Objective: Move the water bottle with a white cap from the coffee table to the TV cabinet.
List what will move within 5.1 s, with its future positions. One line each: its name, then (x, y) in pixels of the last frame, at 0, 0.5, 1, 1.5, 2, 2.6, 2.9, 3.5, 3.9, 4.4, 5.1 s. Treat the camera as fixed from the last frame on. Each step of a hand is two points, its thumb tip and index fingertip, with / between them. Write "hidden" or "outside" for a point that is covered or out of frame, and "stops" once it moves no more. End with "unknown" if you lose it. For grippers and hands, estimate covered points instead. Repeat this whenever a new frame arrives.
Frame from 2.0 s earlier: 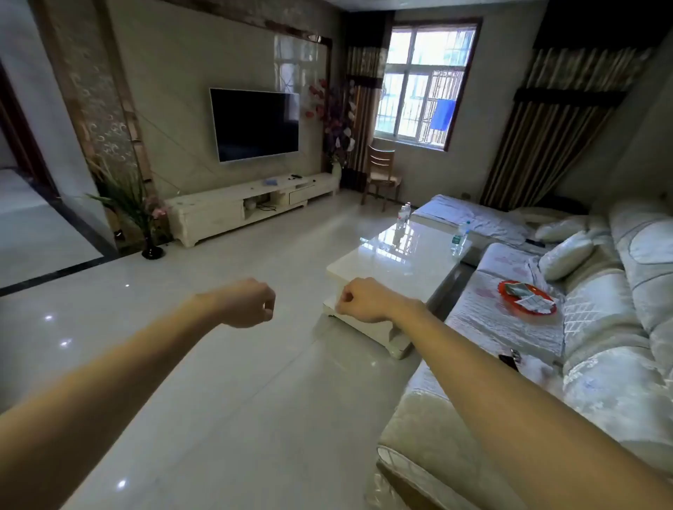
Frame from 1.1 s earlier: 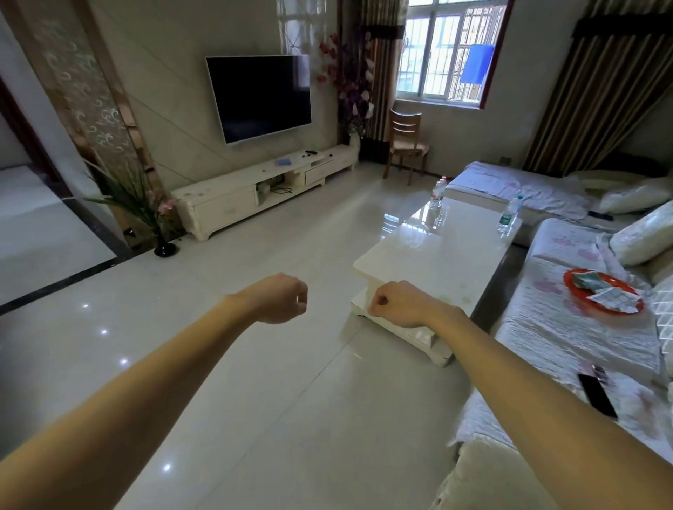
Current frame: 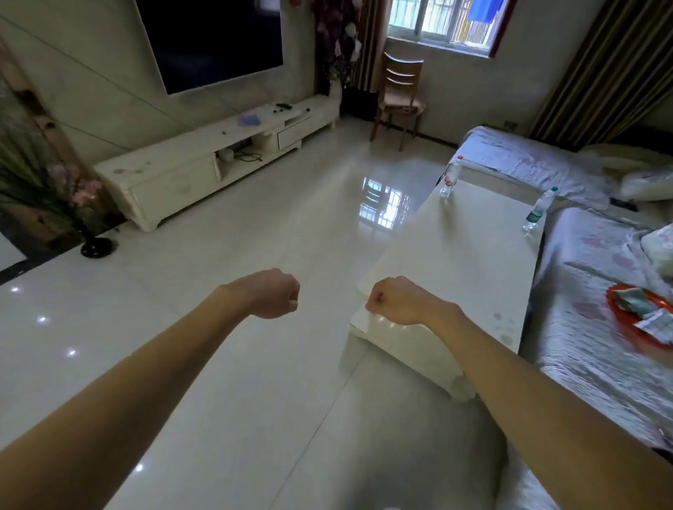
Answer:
left hand: (297, 299)/(292, 302) (310, 213)/(308, 217) (329, 172)/(325, 177) (323, 139)/(321, 144) (338, 124)/(336, 129) (360, 107)/(358, 111) (378, 103)/(377, 107) (398, 100)/(397, 105) (413, 107)/(411, 111) (446, 122)/(443, 127) (446, 144)/(444, 147)
right hand: (370, 300)/(382, 312) (360, 225)/(370, 233) (361, 180)/(366, 188) (357, 144)/(361, 151) (368, 132)/(374, 138) (383, 115)/(387, 122) (398, 111)/(401, 114) (407, 110)/(408, 116) (431, 121)/(430, 125) (458, 142)/(462, 147) (448, 175)/(456, 176)

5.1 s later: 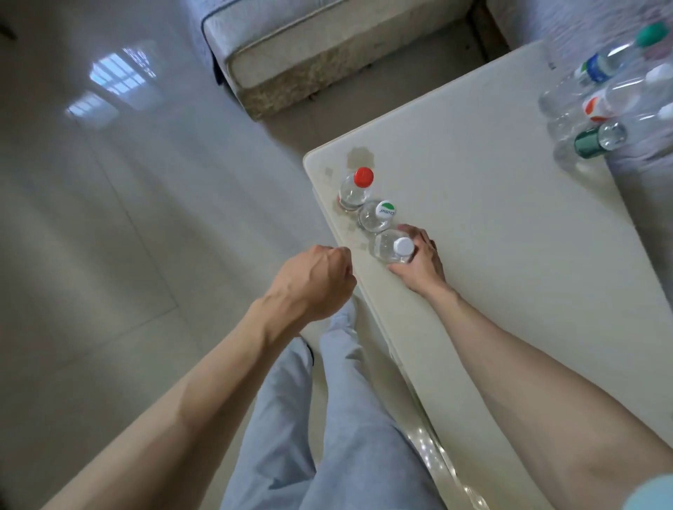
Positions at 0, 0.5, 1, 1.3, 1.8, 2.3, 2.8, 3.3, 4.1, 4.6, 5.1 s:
white-capped water bottle with red label: (392, 246) (401, 270) (227, 228) outside hidden hidden hidden hidden hidden outside outside
left hand: (340, 267)/(339, 271) (307, 275)/(315, 277) (206, 274)/(225, 263) (9, 395)/(34, 382) outside outside outside outside outside outside outside
right hand: (390, 264)/(397, 231) (386, 294)/(413, 253) (99, 400)/(231, 131) unknown

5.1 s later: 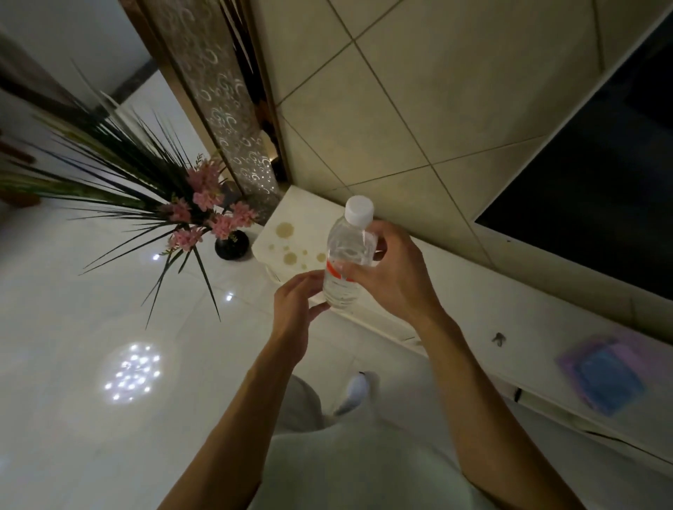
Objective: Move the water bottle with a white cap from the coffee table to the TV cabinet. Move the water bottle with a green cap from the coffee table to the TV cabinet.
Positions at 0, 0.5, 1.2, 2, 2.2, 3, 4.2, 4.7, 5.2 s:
white-capped water bottle with red label: (348, 252) (330, 207) (348, 205) (358, 215) (358, 216) (358, 216) (358, 216) hidden hidden
left hand: (319, 283)/(330, 275) (306, 222)/(315, 226) (330, 209)/(335, 212) (344, 214)/(349, 215) (337, 194)/(341, 199) (380, 155)/(374, 159) outside outside unknown
right hand: (333, 262)/(359, 226) (315, 200)/(340, 183) (333, 203)/(351, 194) (351, 216)/(364, 204) (367, 193)/(373, 187) (411, 175)/(413, 192) outside outside unknown

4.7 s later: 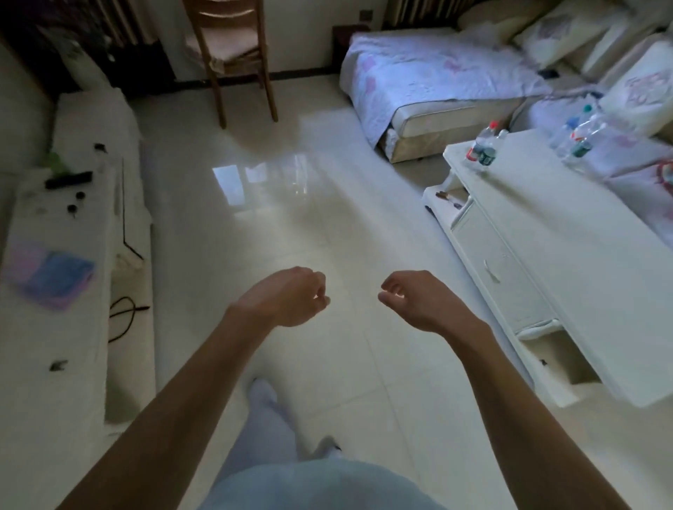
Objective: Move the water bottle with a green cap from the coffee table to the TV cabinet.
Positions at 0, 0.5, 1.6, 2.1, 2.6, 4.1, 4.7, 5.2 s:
water bottle with green-and-white cap and green label: (489, 154) (489, 154) (489, 154) (489, 154) (489, 154) (509, 131) (536, 34) (501, 8)
left hand: (329, 293)/(321, 292) (370, 157)/(365, 163) (501, 65)/(491, 71) (512, 66)/(503, 71) (511, 70)/(504, 75) (501, 106)/(500, 112) (514, 52)/(512, 56) (481, 41)/(478, 42)
right hand: (380, 292)/(384, 288) (410, 170)/(414, 175) (527, 91)/(527, 97) (539, 76)/(538, 82) (533, 87)/(533, 93) (508, 119)/(515, 124) (544, 16)/(542, 25) outside

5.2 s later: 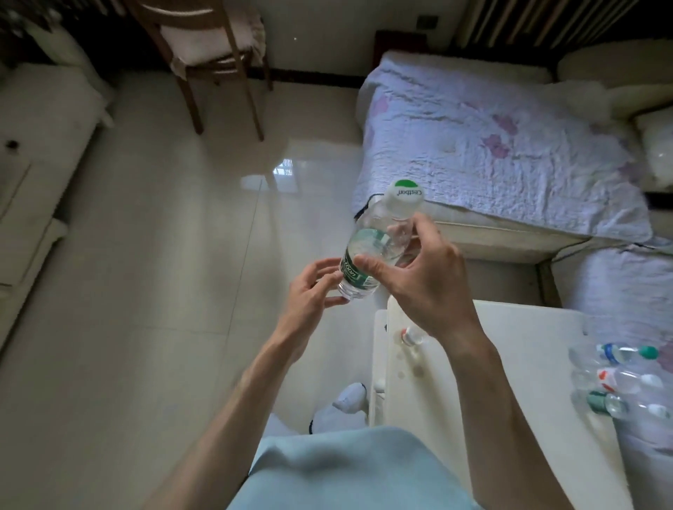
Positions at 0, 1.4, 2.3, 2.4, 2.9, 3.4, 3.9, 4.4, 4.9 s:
water bottle with green-and-white cap and green label: (376, 242) outside outside outside hidden hidden hidden hidden outside
left hand: (339, 275)/(343, 265) outside outside outside outside outside unknown
right hand: (354, 256)/(391, 228) outside outside outside unknown

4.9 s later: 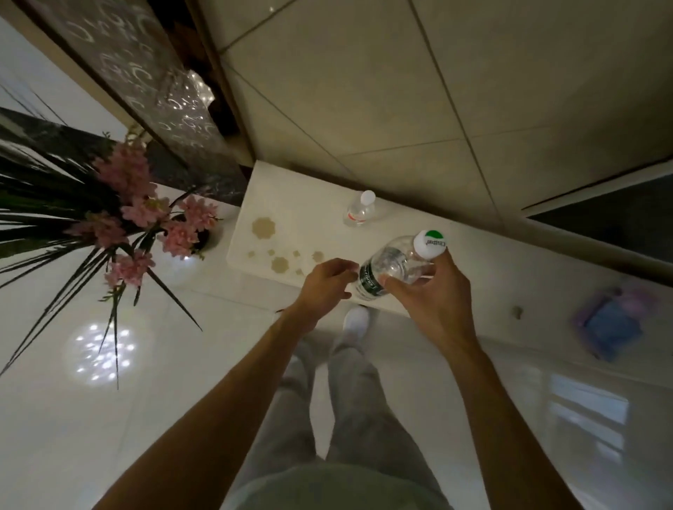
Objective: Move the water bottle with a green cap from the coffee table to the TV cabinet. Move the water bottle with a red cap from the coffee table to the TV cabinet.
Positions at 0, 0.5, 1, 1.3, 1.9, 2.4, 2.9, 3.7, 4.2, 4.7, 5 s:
water bottle with green-and-white cap and green label: (395, 265) (398, 232) (388, 214) (386, 213) (386, 216) (386, 216) (386, 216) hidden hidden hidden hidden
left hand: (351, 276)/(360, 269) (375, 246)/(381, 246) (374, 225)/(381, 223) (374, 225)/(379, 223) (377, 205)/(388, 209) (495, 334)/(486, 313) outside outside outside outside outside
right hand: (380, 276)/(415, 244) (385, 239)/(403, 220) (378, 219)/(392, 202) (378, 221)/(390, 199) (428, 217)/(433, 207) (525, 376)/(530, 361) outside outside outside outside outside

